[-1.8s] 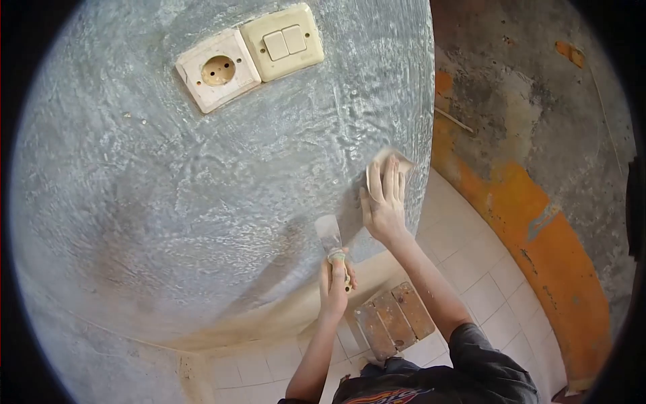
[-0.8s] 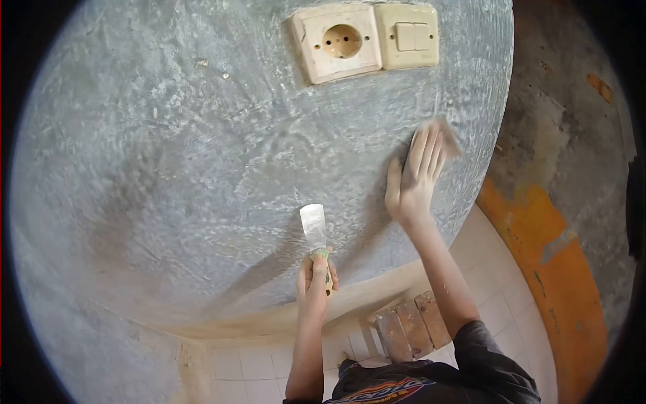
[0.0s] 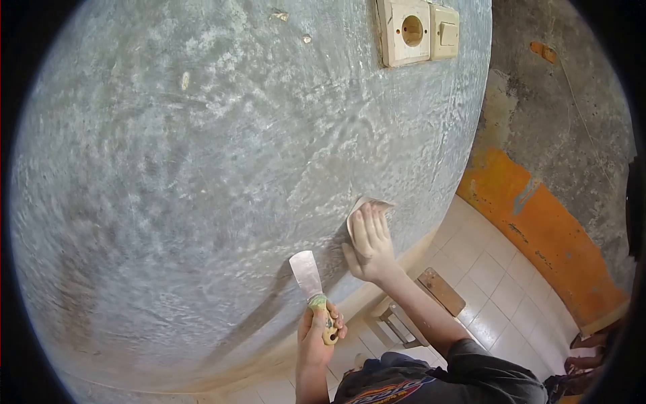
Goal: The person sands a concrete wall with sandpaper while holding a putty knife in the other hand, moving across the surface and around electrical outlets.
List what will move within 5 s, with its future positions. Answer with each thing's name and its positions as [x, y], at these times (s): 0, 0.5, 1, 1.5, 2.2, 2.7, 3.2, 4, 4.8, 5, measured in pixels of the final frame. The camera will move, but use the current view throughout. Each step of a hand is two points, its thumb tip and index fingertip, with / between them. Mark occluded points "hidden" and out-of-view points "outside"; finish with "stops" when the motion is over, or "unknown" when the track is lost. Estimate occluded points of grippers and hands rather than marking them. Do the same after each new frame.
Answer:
putty knife with yellow-green handle: [316, 298] [317, 296] [337, 283] [369, 260] [373, 256] [365, 255] [337, 274] [267, 321] [230, 348] [233, 347]
folded sheet of sandpaper: [367, 214] [352, 210] [440, 157] [466, 154] [454, 180] [431, 169] [386, 199] [294, 237] [275, 258] [234, 268]
left hand: [318, 310]/[331, 308] [310, 306]/[333, 305] [336, 291]/[351, 288] [369, 266]/[379, 268] [370, 261]/[382, 267] [362, 262]/[374, 265] [332, 284]/[349, 277] [267, 333]/[281, 323] [234, 357]/[245, 357] [235, 357]/[246, 354]
right hand: [347, 245]/[357, 212] [334, 246]/[340, 207] [412, 171]/[439, 146] [453, 156]/[466, 143] [444, 181]/[457, 168] [403, 195]/[424, 164] [356, 235]/[370, 197] [269, 270]/[276, 234] [254, 277]/[261, 247] [223, 293]/[214, 265]

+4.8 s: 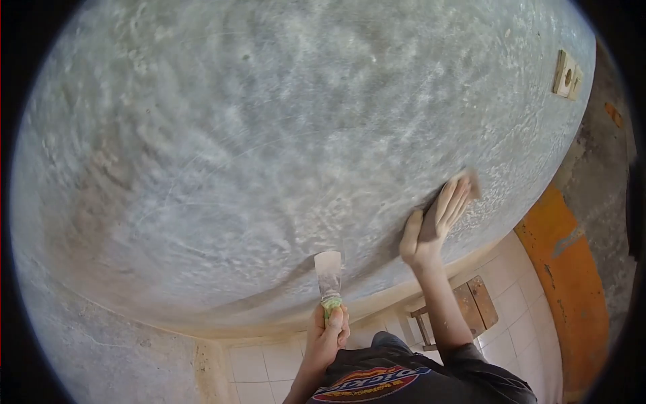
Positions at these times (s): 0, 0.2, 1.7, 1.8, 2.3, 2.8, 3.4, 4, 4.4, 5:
putty knife with yellow-green handle: [331, 298] [334, 298] [234, 321] [227, 321] [220, 325] [222, 326] [216, 329] [198, 329] [196, 327] [209, 324]
folded sheet of sandpaper: [454, 196] [413, 194] [278, 231] [277, 263] [248, 277] [246, 282] [245, 287] [224, 276] [224, 281] [228, 271]
left hand: [336, 310]/[346, 311] [336, 309]/[346, 309] [231, 333]/[248, 325] [225, 331]/[242, 326] [215, 335]/[233, 332] [217, 334]/[236, 328] [213, 338]/[229, 331] [192, 336]/[210, 335] [190, 333]/[208, 334] [204, 331]/[222, 329]
right hand: [413, 214]/[448, 180] [372, 223]/[393, 184] [246, 253]/[260, 218] [251, 277]/[260, 250] [233, 294]/[232, 268] [235, 304]/[227, 274] [236, 308]/[229, 281] [214, 291]/[216, 269] [212, 296]/[217, 275] [215, 292]/[213, 263]

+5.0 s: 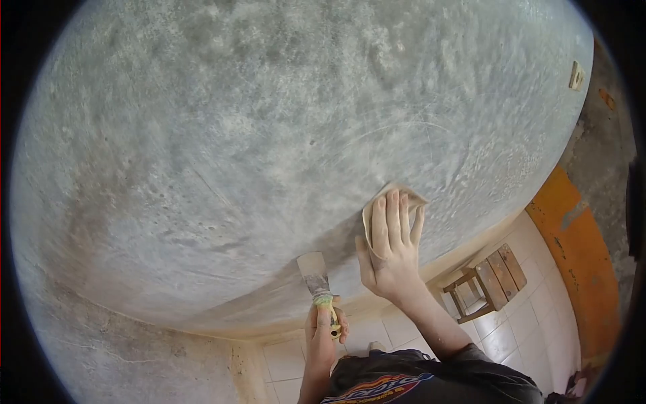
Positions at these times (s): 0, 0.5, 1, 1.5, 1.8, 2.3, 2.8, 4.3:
putty knife with yellow-green handle: [322, 297] [332, 294] [331, 295] [319, 299] [304, 306] [231, 316] [192, 318] [184, 319]
folded sheet of sandpaper: [394, 209] [382, 236] [373, 246] [372, 226] [368, 225] [275, 190] [278, 244] [223, 281]
left hand: [319, 306]/[336, 300] [329, 302]/[345, 296] [327, 304]/[343, 297] [316, 307]/[330, 300] [304, 317]/[313, 306] [235, 332]/[241, 315] [191, 331]/[202, 319] [183, 328]/[193, 323]
right hand: [362, 243]/[379, 202] [361, 261]/[372, 223] [354, 273]/[360, 238] [351, 264]/[358, 225] [342, 254]/[358, 217] [243, 223]/[257, 169] [243, 249]/[271, 223] [211, 301]/[211, 273]

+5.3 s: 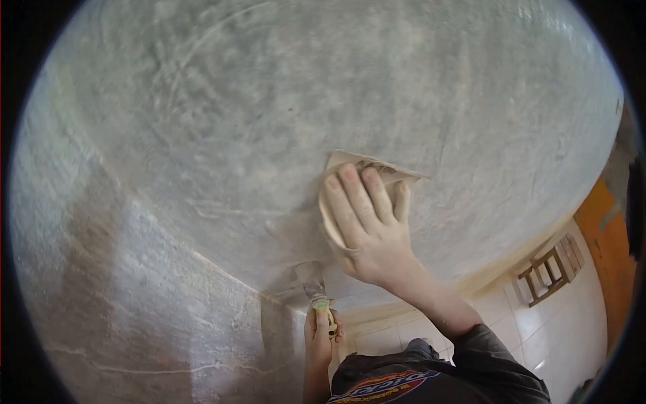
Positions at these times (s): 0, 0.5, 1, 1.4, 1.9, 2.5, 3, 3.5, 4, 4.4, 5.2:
putty knife with yellow-green handle: [320, 301] [354, 301] [380, 289] [420, 277] [479, 251] [476, 251] [482, 250] [517, 236] [535, 225] [540, 220] [568, 204]
folded sheet of sandpaper: [367, 187] [487, 190] [519, 172] [518, 183] [532, 174] [554, 176] [558, 177] [561, 170] [572, 159] [579, 164] [588, 155]
left hand: [319, 310]/[331, 305] [348, 306]/[359, 306] [377, 295]/[385, 304] [419, 281]/[422, 295] [479, 254]/[483, 259] [479, 252]/[479, 264] [484, 252]/[484, 265] [520, 238]/[520, 251] [539, 229]/[538, 239] [545, 221]/[542, 233] [571, 205]/[569, 211]
right hand: [335, 228]/[330, 182] [447, 204]/[483, 174] [481, 188]/[512, 160] [487, 200]/[509, 173] [510, 197]/[527, 166] [532, 185]/[552, 166] [540, 192]/[555, 170] [549, 187]/[557, 162] [558, 172]/[566, 154] [564, 174]/[575, 157] [582, 167]/[586, 150]

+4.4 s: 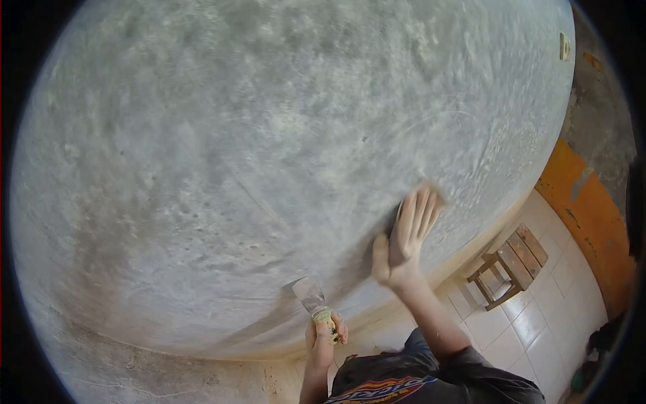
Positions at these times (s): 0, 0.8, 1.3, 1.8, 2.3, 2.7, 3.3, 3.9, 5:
putty knife with yellow-green handle: [321, 313] [423, 263] [447, 249] [458, 235] [478, 216] [511, 193] [520, 180] [534, 163] [554, 143]
folded sheet of sandpaper: [420, 207] [481, 161] [520, 141] [516, 149] [522, 156] [540, 124] [536, 149] [561, 114] [563, 102]
left hand: [315, 320]/[337, 324] [423, 270]/[434, 267] [455, 254]/[456, 252] [466, 239]/[467, 239] [483, 221]/[484, 229] [515, 194]/[517, 211] [523, 180]/[524, 196] [538, 163]/[536, 172] [557, 143]/[560, 154]
right hand: [375, 238]/[405, 198] [461, 190]/[467, 157] [500, 159]/[514, 131] [495, 168]/[512, 142] [508, 168]/[523, 149] [526, 137]/[535, 116] [522, 162]/[534, 141] [551, 116]/[559, 107] [558, 111]/[561, 97]

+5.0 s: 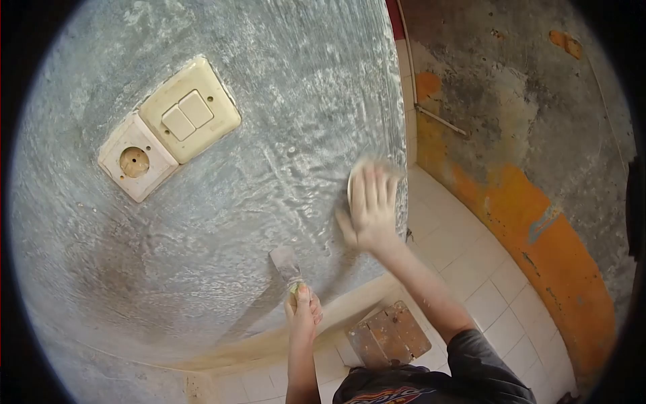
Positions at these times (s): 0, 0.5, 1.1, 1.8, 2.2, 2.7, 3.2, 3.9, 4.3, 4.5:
putty knife with yellow-green handle: [295, 283] [270, 289] [214, 311] [188, 329] [196, 329] [178, 332] [146, 339] [124, 333] [127, 336] [125, 339]
folded sheet of sandpaper: [372, 182] [335, 201] [273, 267] [221, 263] [252, 298] [233, 302] [173, 317] [112, 298] [138, 313] [118, 307]
left hand: [303, 283]/[310, 299] [276, 287]/[286, 304] [210, 320]/[224, 310] [186, 334]/[199, 340] [194, 333]/[207, 331] [175, 337]/[184, 329] [142, 345]/[154, 338] [123, 340]/[130, 332] [124, 343]/[135, 340] [122, 345]/[133, 342]
right hand: [340, 210]/[357, 174] [311, 228]/[325, 191] [254, 281]/[256, 255] [209, 273]/[212, 252] [236, 304]/[244, 288] [221, 311]/[221, 293] [171, 322]/[164, 309] [117, 302]/[110, 289] [142, 321]/[131, 307] [125, 317]/[115, 305]

